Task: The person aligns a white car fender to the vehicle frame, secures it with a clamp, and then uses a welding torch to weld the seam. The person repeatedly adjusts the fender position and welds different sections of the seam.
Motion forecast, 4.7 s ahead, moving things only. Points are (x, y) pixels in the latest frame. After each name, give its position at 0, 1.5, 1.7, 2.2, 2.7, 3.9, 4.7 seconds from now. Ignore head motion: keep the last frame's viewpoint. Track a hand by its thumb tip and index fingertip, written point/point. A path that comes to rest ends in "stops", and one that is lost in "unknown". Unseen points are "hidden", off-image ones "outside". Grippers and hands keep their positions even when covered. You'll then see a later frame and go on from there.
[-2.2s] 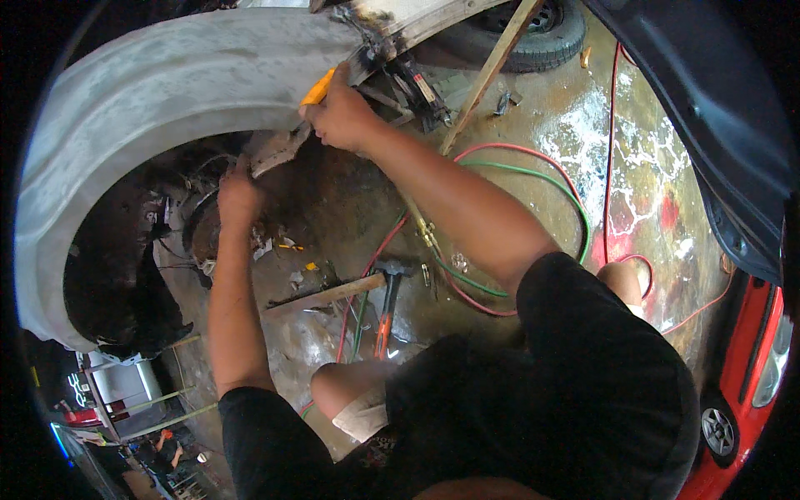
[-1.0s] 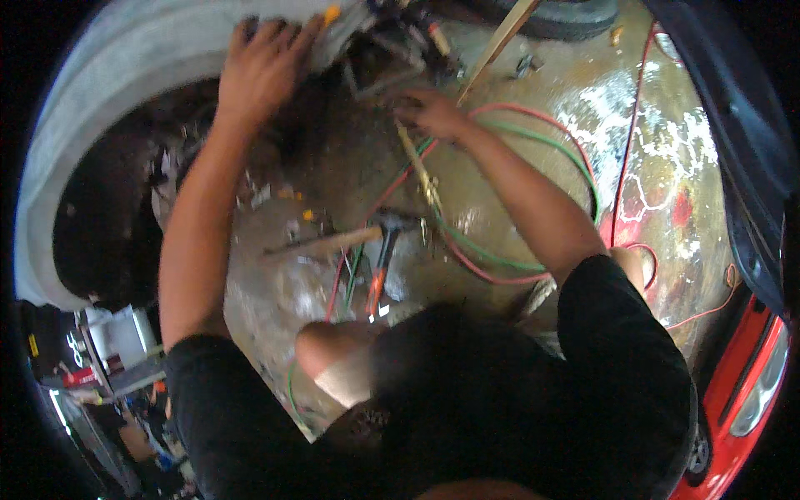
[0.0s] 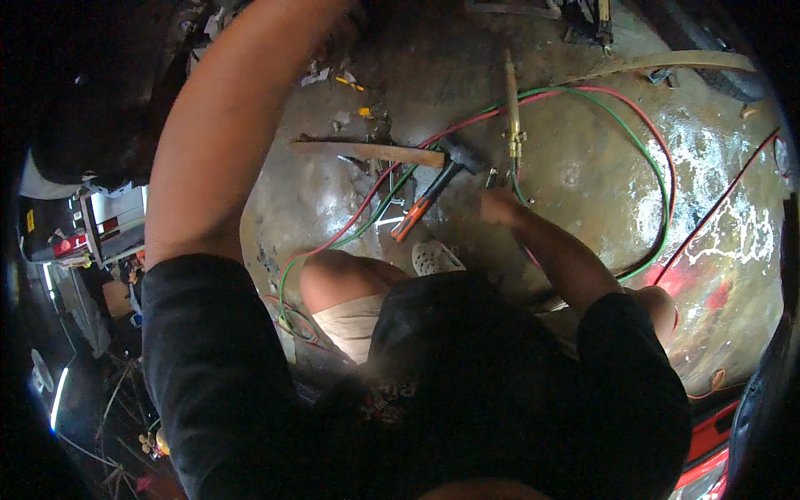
small wooden-handled hammer: hidden hidden hidden hidden hidden outside (592, 18)

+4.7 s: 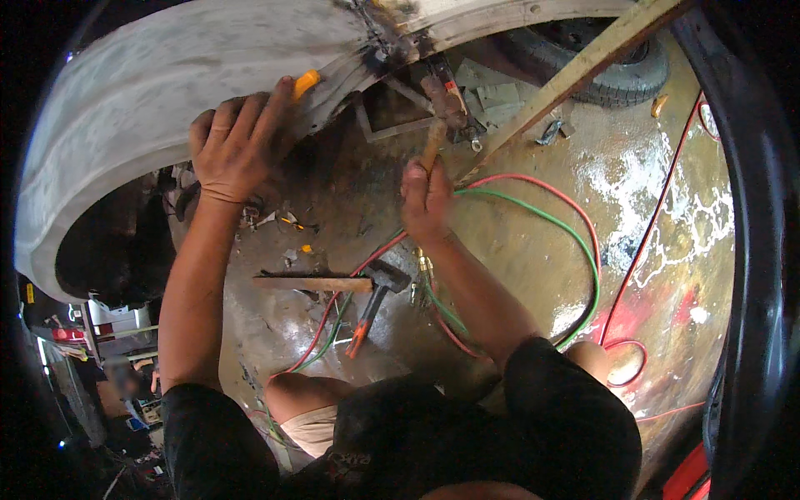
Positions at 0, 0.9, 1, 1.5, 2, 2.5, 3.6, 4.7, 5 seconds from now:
yellow-handled screwdriver: (308, 81) (311, 81) (303, 86) (278, 134) (343, 302) (402, 332) hidden (383, 365) (383, 365)
small wooden-handled hammer: (436, 131) (383, 96) (372, 98) (418, 248) (490, 277) (492, 274) hidden (458, 318) (458, 318)
brass welding torch: (425, 262) (425, 262) (425, 262) (425, 262) (425, 262) (425, 262) (401, 249) (411, 327) (408, 326)
red and green gas hoses: (562, 206) (562, 206) (562, 206) (562, 206) (562, 206) (562, 206) (530, 211) (538, 241) (534, 240)
small metallic lighter: (413, 295) (413, 295) (413, 295) (413, 295) (413, 295) (413, 295) (416, 287) (359, 166) (353, 172)
left hand: (278, 116)/(289, 77) (277, 111)/(290, 76) (276, 112)/(288, 76) (327, 114)/(315, 84) (357, 255)/(353, 236) (401, 320)/(409, 315) (427, 293)/(422, 275) (348, 143)/(373, 153) (336, 140)/(365, 156)
right hand: (413, 168)/(412, 168) (370, 139)/(376, 143) (367, 141)/(377, 146) (434, 268)/(441, 259) (512, 289)/(514, 278) (508, 287)/(517, 280) (432, 276)/(433, 261) (455, 354)/(462, 332) (457, 353)/(463, 332)

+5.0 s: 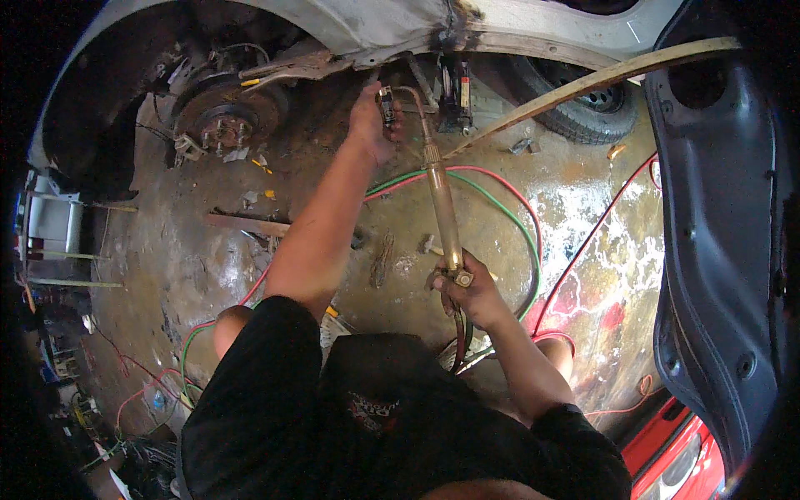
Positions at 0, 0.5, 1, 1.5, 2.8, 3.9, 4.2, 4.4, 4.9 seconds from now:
brass welding torch: (441, 204) (443, 207) (444, 205) (443, 205) (444, 205) (479, 136) (490, 131) (492, 127) (488, 124)
red and green gas hoses: (512, 197) (519, 203) (520, 203) (520, 205) (518, 208) (544, 210) (550, 214) stops
small metallic lighter: (386, 106) (393, 109) (392, 110) (388, 107) (385, 267) (391, 83) (400, 66) (408, 64) (418, 51)
bundle of filler wires: (382, 259) (382, 259) (382, 259) (382, 259) (394, 257) (422, 62) (431, 44) (441, 45) (450, 39)
left hand: (375, 81)/(394, 101) (376, 81)/(399, 97) (376, 89)/(400, 98) (374, 84)/(394, 95) (384, 277)/(375, 272) (393, 91)/(396, 82) (411, 68)/(407, 79) (420, 68)/(412, 77) (431, 59)/(425, 72)
right hand: (436, 281)/(441, 265) (434, 280)/(440, 266) (434, 279)/(442, 266) (434, 278)/(440, 266) (436, 289)/(456, 233) (463, 208)/(472, 206) (469, 208)/(483, 204) (471, 208)/(486, 200) (469, 202)/(487, 190)

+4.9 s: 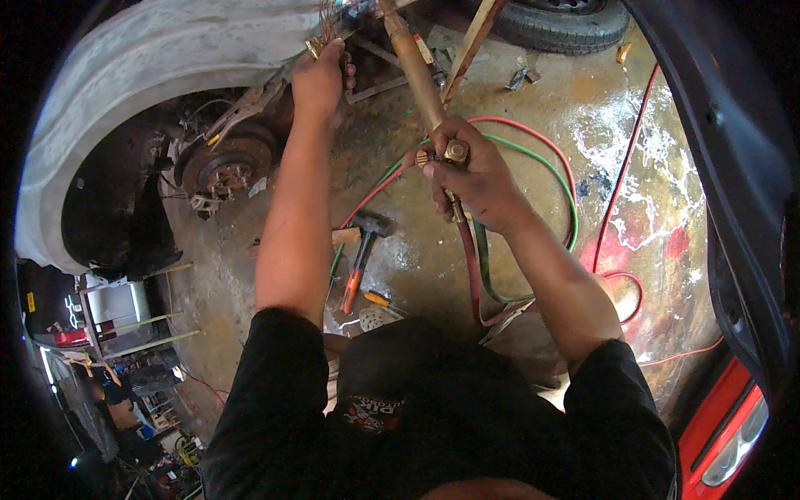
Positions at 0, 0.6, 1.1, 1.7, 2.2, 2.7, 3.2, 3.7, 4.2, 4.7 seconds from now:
small metallic lighter: (314, 49) (313, 44) (311, 41) (310, 41) (293, 43) stops
bundle of filler wires: (329, 22) (333, 23) (334, 23) (331, 23) (314, 25) stops
left hand: (343, 44)/(346, 58) (337, 41)/(348, 46) (338, 39)/(349, 46) (334, 42)/(348, 42) (333, 37)/(335, 43) stops

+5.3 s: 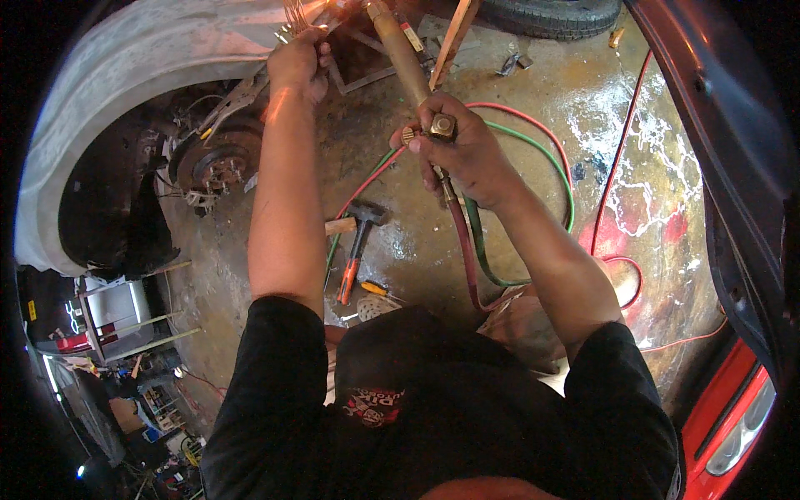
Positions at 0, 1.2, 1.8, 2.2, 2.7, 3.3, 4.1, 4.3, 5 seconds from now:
small metallic lighter: (282, 37) (283, 35) (284, 34) (285, 32) (285, 30) (286, 29) (290, 25) stops

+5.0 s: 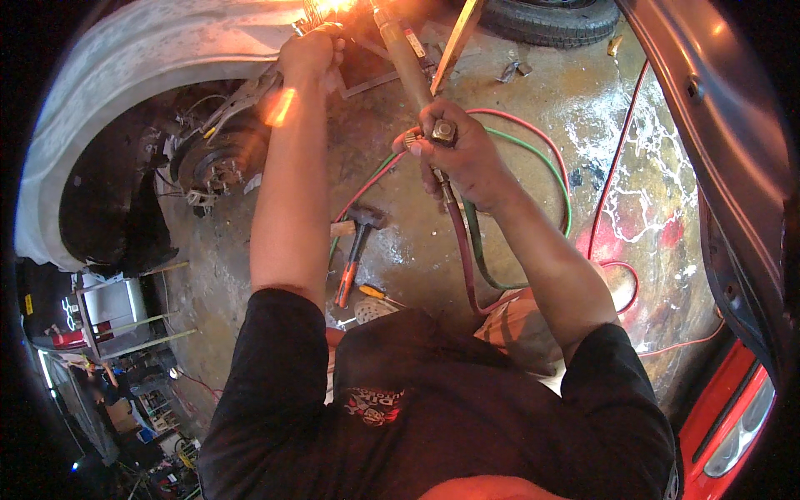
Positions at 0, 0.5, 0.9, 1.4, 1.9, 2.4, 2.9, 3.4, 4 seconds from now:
small metallic lighter: (300, 27) (298, 27) (309, 45) (320, 37) stops
bundle of filler wires: (312, 12) (311, 13) (321, 25) (332, 23) stops
left hand: (330, 31)/(337, 31) (331, 29)/(336, 31) (345, 44)/(342, 48) (345, 40)/(338, 42) (348, 39)/(332, 39) stops
right hand: (412, 145)/(428, 131) (414, 146)/(430, 133) (414, 162)/(429, 149) (411, 149)/(429, 136) stops

